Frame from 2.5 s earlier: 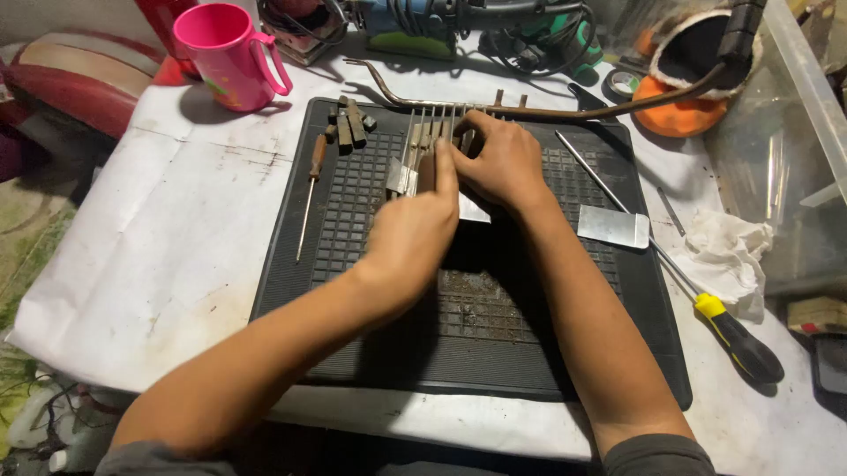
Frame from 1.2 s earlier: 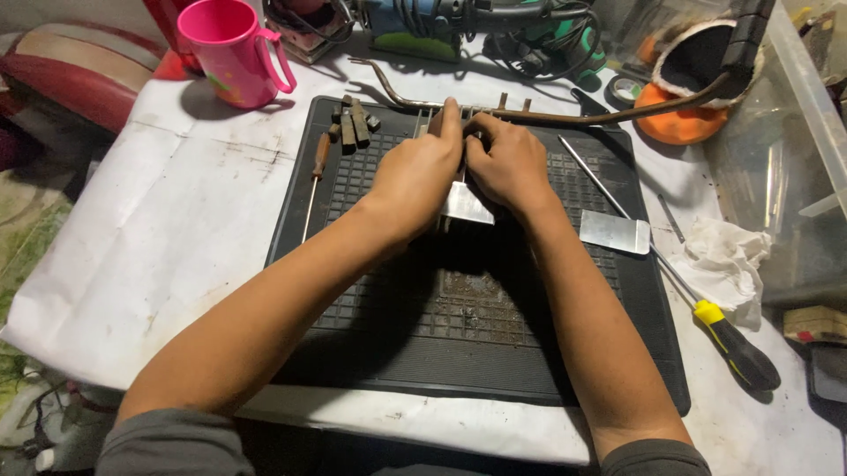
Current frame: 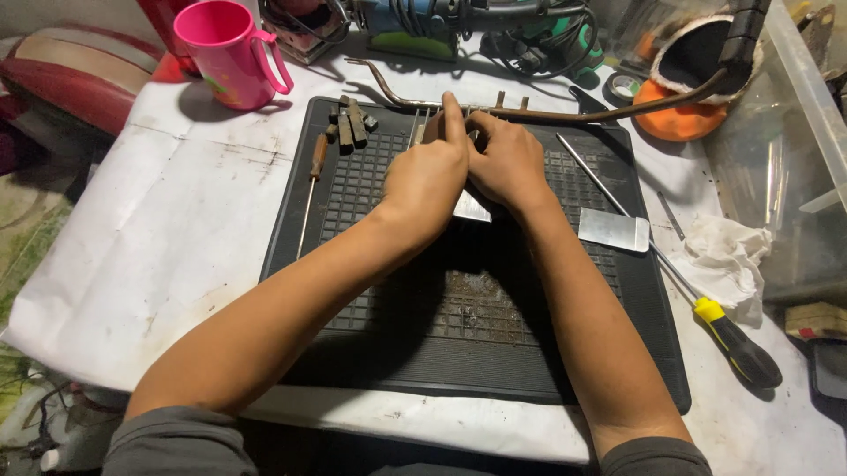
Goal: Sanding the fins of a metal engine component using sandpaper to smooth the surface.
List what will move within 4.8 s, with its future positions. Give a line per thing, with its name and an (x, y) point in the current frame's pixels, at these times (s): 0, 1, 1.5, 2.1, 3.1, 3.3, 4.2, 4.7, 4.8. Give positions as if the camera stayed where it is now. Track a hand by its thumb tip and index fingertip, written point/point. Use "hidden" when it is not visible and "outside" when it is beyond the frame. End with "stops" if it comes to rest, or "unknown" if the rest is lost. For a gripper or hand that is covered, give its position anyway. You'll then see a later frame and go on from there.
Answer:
finned metal cylinder head: (463, 172) (464, 171) (451, 160) (454, 163) (443, 166) stops
folded reddish-brown sandpaper: (434, 130) (436, 130) (447, 145) (431, 169) (387, 139) (387, 134) (384, 117) (398, 160) (401, 154)
left hand: (436, 165)/(443, 99) (431, 167)/(454, 100) (440, 176)/(481, 126) (409, 206)/(453, 148) (404, 160)/(374, 92) (435, 151)/(442, 88) (402, 144)/(370, 67) (411, 173)/(396, 103) (414, 165)/(397, 100)
right hand: (463, 134)/(464, 136) (458, 137)/(467, 139) (469, 139)/(476, 143) (452, 137)/(465, 134) (443, 143)/(457, 134) (447, 146)/(459, 132) (441, 146)/(457, 137) stops

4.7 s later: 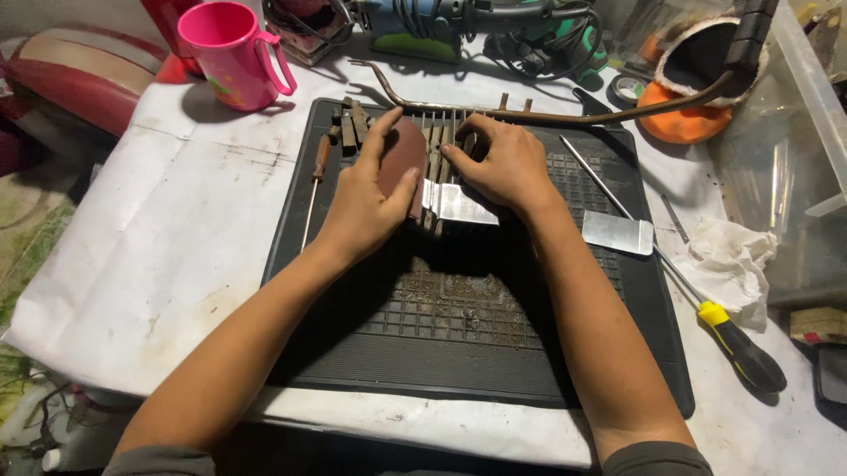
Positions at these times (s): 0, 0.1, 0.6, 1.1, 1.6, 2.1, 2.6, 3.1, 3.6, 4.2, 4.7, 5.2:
folded reddish-brown sandpaper: (404, 164) (407, 158) (400, 164) (401, 178) (406, 165) (408, 165) (407, 171) (406, 185) (399, 160) (395, 151) (395, 155) (398, 182)
left hand: (416, 177)/(402, 107) (419, 169)/(403, 104) (409, 171)/(396, 121) (414, 187)/(406, 138) (422, 180)/(417, 131) (425, 176)/(424, 131) (415, 187)/(413, 138) (413, 200)/(413, 154) (408, 181)/(411, 143) (406, 173)/(407, 138) (404, 162)/(402, 129) (410, 191)/(410, 156)

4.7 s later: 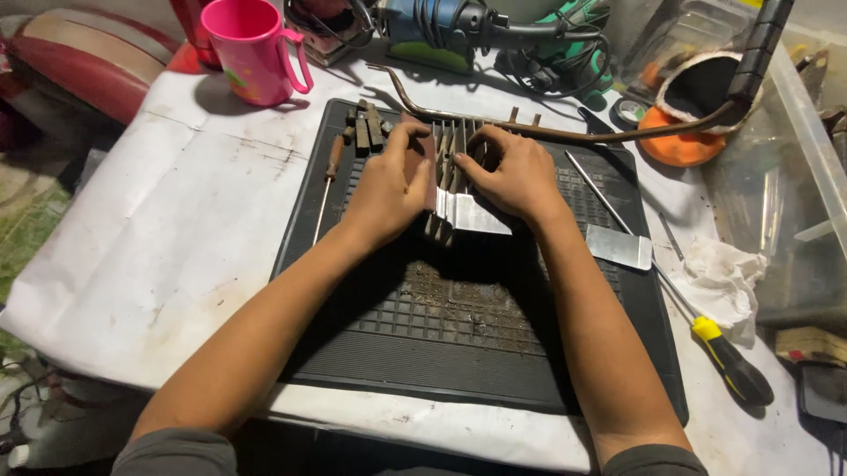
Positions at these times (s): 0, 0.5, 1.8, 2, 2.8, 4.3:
finned metal cylinder head: (459, 178) (460, 178) (463, 178) (462, 180) (488, 170) (468, 166)
folded reddish-brown sandpaper: (420, 159) (422, 185) (369, 165) (386, 167) (459, 192) (450, 214)
left hand: (428, 166)/(428, 134) (433, 194)/(436, 161) (379, 169)/(372, 118) (395, 176)/(392, 129) (468, 258)/(449, 196) (429, 232)/(416, 179)
right hand: (456, 157)/(471, 149) (457, 155)/(472, 148) (459, 157)/(472, 149) (458, 156)/(473, 149) (436, 145)/(448, 169) (434, 193)/(435, 158)

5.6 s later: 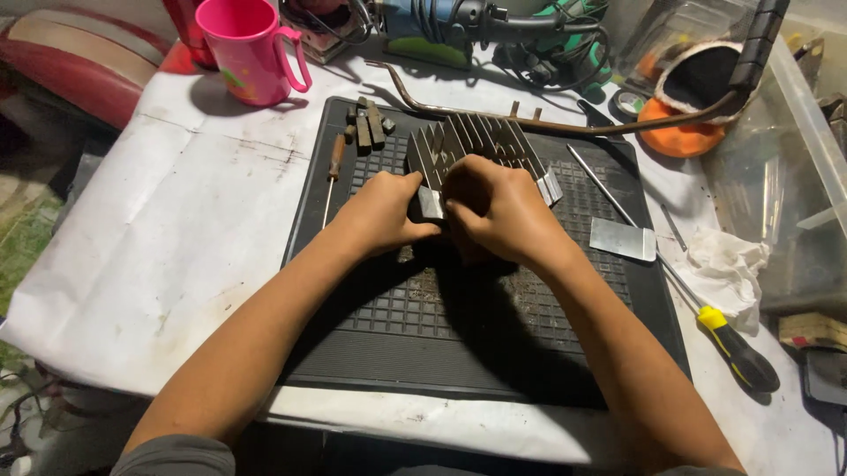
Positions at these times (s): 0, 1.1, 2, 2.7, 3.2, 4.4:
folded reddish-brown sandpaper: (470, 227) (457, 195) (465, 221) (466, 220) (507, 236) (496, 230)
right hand: (451, 211)/(447, 178) (437, 173)/(438, 148) (447, 196)/(444, 167) (446, 193)/(445, 168) (492, 211)/(486, 185) (486, 199)/(480, 180)

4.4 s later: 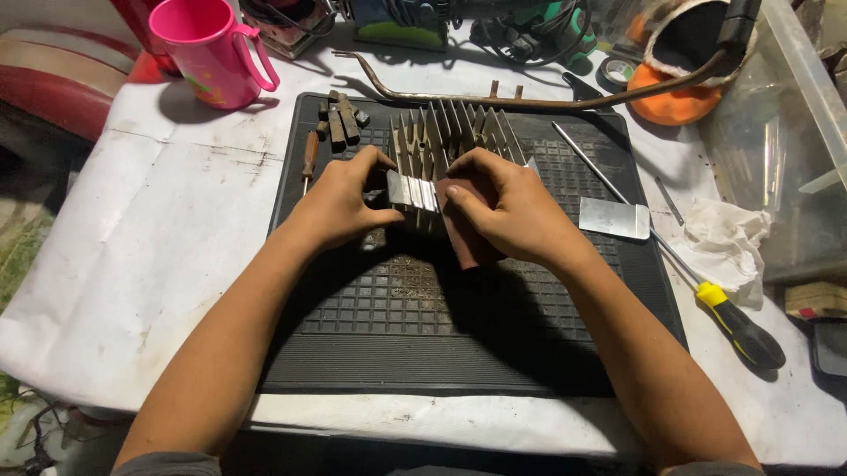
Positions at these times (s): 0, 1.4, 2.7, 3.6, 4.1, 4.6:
folded reddish-brown sandpaper: (466, 222) (445, 231) (432, 210) (441, 212) (436, 209) (442, 86)
left hand: (400, 221)/(392, 170) (413, 234)/(397, 184) (415, 233)/(403, 185) (416, 239)/(400, 189) (417, 237)/(400, 188) (425, 240)/(395, 194)
right hand: (452, 191)/(446, 171) (435, 201)/(433, 186) (434, 188)/(438, 179) (425, 182)/(423, 160) (429, 182)/(429, 168) (426, 90)/(433, 54)

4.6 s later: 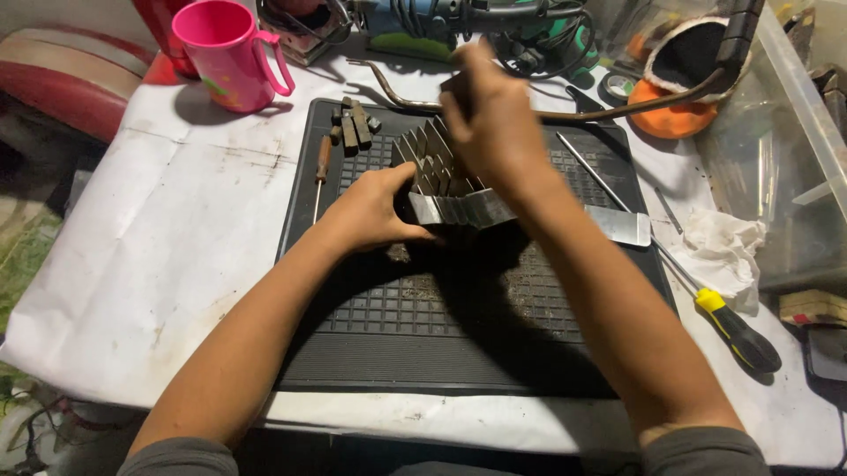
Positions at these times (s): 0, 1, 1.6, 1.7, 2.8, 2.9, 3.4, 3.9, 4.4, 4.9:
folded reddish-brown sandpaper: (461, 95) (508, 221) (482, 192) (485, 196) (490, 215) (467, 194) (479, 186) (476, 182) (462, 207) (477, 229)
left hand: (438, 243)/(410, 198) (475, 259)/(436, 220) (472, 260)/(435, 221) (473, 261)/(435, 221) (466, 256)/(434, 220) (462, 255)/(434, 217) (472, 260)/(432, 219) (473, 260)/(433, 219) (456, 243)/(437, 218) (457, 247)/(433, 219)
right hand: (445, 99)/(453, 66) (498, 236)/(501, 216) (475, 214)/(488, 208) (480, 218)/(495, 211) (487, 242)/(495, 228) (468, 222)/(477, 207) (471, 211)/(487, 197) (470, 209)/(491, 199) (477, 229)/(484, 217) (491, 238)/(493, 240)

